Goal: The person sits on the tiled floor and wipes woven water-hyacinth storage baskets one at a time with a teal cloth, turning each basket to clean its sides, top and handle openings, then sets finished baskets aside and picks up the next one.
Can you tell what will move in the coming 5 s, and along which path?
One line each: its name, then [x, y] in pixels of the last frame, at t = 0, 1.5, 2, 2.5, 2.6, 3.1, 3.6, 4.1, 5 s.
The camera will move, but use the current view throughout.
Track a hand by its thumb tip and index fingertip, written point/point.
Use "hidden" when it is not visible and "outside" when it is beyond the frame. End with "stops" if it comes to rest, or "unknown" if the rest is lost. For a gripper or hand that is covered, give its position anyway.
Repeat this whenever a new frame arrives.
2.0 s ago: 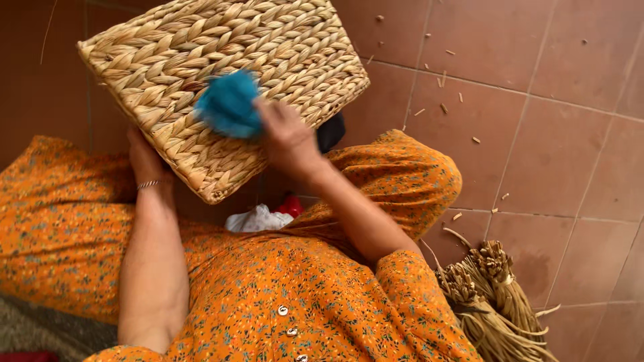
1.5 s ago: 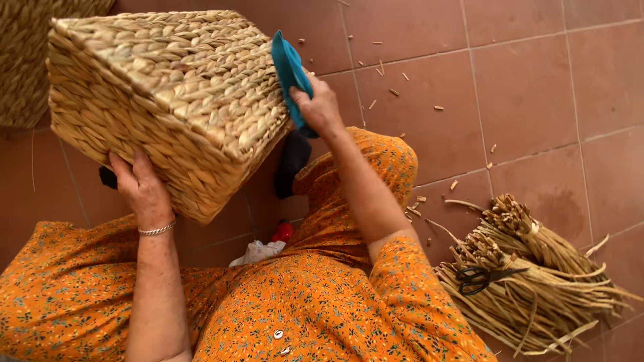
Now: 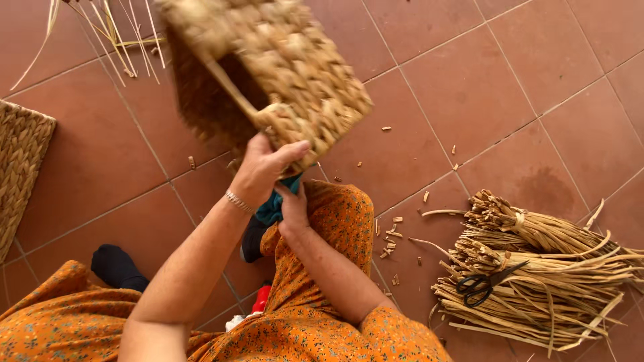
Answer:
teal cloth: [277, 201] [287, 98] [151, 108] outside outside outside [175, 149] [252, 144] [96, 279]
woven basket with handle openings: [264, 80] [317, 83] stops
woven basket with handle openings: hidden hidden hidden outside outside outside outside [91, 214] [169, 215]
right hand: [276, 180]/[286, 165] [295, 82]/[276, 88] [144, 94]/[148, 97] outside outside outside [152, 133]/[147, 113] [242, 144]/[240, 135] [147, 264]/[113, 265]

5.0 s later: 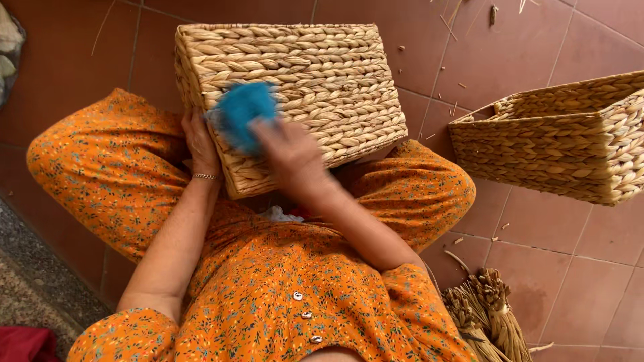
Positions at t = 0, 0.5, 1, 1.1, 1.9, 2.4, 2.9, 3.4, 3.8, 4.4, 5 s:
teal cloth: [245, 116] [399, 75] [284, 39] [360, 39] [390, 96] [228, 160] [392, 57] [354, 57] [324, 66] outside outside
woven basket with handle openings: [290, 101] [286, 106] [292, 106] [289, 104] [279, 112] [286, 104] [296, 71] [326, 71] [345, 41] [341, 38] [351, 35]
left hand: [195, 112]/[195, 103] [199, 113]/[198, 108] [197, 114]/[198, 108] [198, 115]/[198, 109] [195, 116]/[206, 111] [200, 110]/[213, 109] [231, 48]/[220, 32] [316, 10]/outside [268, 42]/[276, 38] [278, 30]/[293, 51] [285, 17]/[297, 46]
right hand: [285, 138]/[269, 118] [389, 98]/[393, 77] [312, 69]/[300, 43] [361, 65]/[360, 38] [390, 125]/[392, 100] [281, 177]/[262, 153] [390, 84]/[408, 59] [356, 124]/[374, 80] [334, 128]/[338, 89] outside outside

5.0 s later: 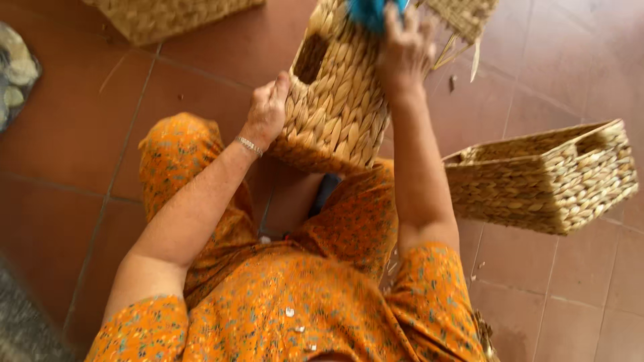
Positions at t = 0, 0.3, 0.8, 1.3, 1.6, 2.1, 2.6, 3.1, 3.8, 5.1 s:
teal cloth: [374, 12] [310, 93] outside [322, 58] [383, 21] [383, 26] [297, 106] [346, 56] [397, 33] [363, 15]
woven basket with handle openings: [337, 88] [342, 80] [334, 85] [339, 84] [345, 95] [342, 94] [345, 76] [345, 86] [348, 96] [331, 103]
left hand: [285, 71]/[292, 94] [274, 62]/[294, 90] [293, 82]/[300, 98] [287, 78]/[297, 90] [288, 89]/[295, 106] [287, 89]/[293, 94] [288, 58]/[293, 72] [292, 68]/[295, 81] [304, 83]/[293, 103] [312, 59]/[308, 83]
right hand: [393, 39]/[388, 8] [341, 117]/[330, 92] [388, 33]/outside [357, 80]/[348, 54] [392, 71]/[390, 35] [395, 64]/[391, 38] [324, 130]/[321, 105] [367, 97]/[361, 70] [399, 74]/[401, 44] [375, 49]/[377, 23]

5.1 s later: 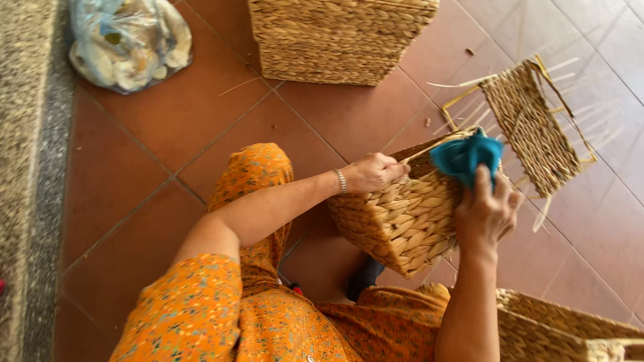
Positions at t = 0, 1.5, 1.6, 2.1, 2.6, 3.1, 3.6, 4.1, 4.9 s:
teal cloth: [467, 158] [456, 179] [497, 176] [383, 214] [472, 184] [484, 172] [382, 216] [521, 204] [412, 257]
woven basket with handle openings: [404, 209] [424, 210] [423, 214] [438, 202] [423, 210] [423, 216] [433, 195] [420, 233] [346, 247]
left hand: [406, 168]/[391, 182] [397, 177]/[387, 189] [396, 185]/[388, 197] [395, 169]/[393, 182] [392, 177]/[387, 192] [397, 185]/[387, 196] [386, 162]/[383, 175] [376, 204]/[373, 209] [364, 159]/[354, 178]
right hand: [465, 187]/[478, 170] [467, 214]/[471, 195] [489, 207]/[503, 190] [400, 244]/[405, 225] [468, 220]/[480, 199] [483, 201]/[491, 185] [396, 249]/[398, 227] [505, 225]/[525, 214] [417, 278]/[421, 250]

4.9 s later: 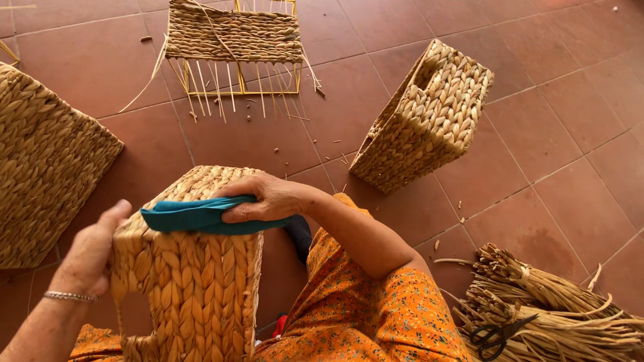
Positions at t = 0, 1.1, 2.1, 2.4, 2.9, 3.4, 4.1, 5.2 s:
teal cloth: [206, 215] [206, 226] [210, 213] [223, 150] [214, 209] [219, 216] [257, 160] [203, 219]
woven basket with handle openings: [189, 266] [226, 211] [237, 198] [236, 204] [242, 208] [237, 212] [230, 226] [240, 212]
left hand: [119, 207]/[144, 222] [178, 262]/[184, 264] [185, 247]/[192, 259] [185, 258]/[192, 271] [188, 256]/[192, 275] [180, 255]/[185, 269] [174, 256]/[182, 272] [184, 256]/[203, 264]
right hand: [228, 220]/[209, 203] [233, 218]/[216, 218] [235, 216]/[221, 209] [236, 178]/[231, 155] [247, 206]/[231, 201] [248, 226]/[230, 215] [259, 155]/[248, 143] [236, 226]/[217, 218]

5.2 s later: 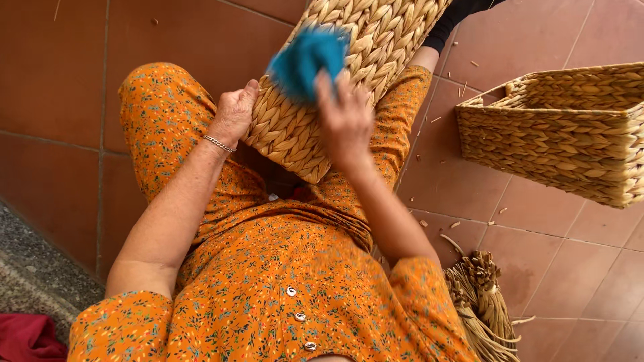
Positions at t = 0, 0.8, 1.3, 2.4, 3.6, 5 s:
teal cloth: [308, 63] [338, 26] [361, 35] outside [287, 157] outside
woven basket with handle openings: [337, 78] [338, 71] [337, 76] [330, 66] [335, 76] [339, 65]
left hand: [254, 82]/[265, 102] [252, 77]/[259, 102] [253, 75]/[254, 104] [253, 80]/[250, 109] [255, 79]/[256, 100] [259, 72]/[265, 98]
right hand: [333, 98]/[325, 75] [356, 60]/[352, 36] [390, 57]/[378, 34] outside [317, 178]/[303, 163] [387, 31]/outside

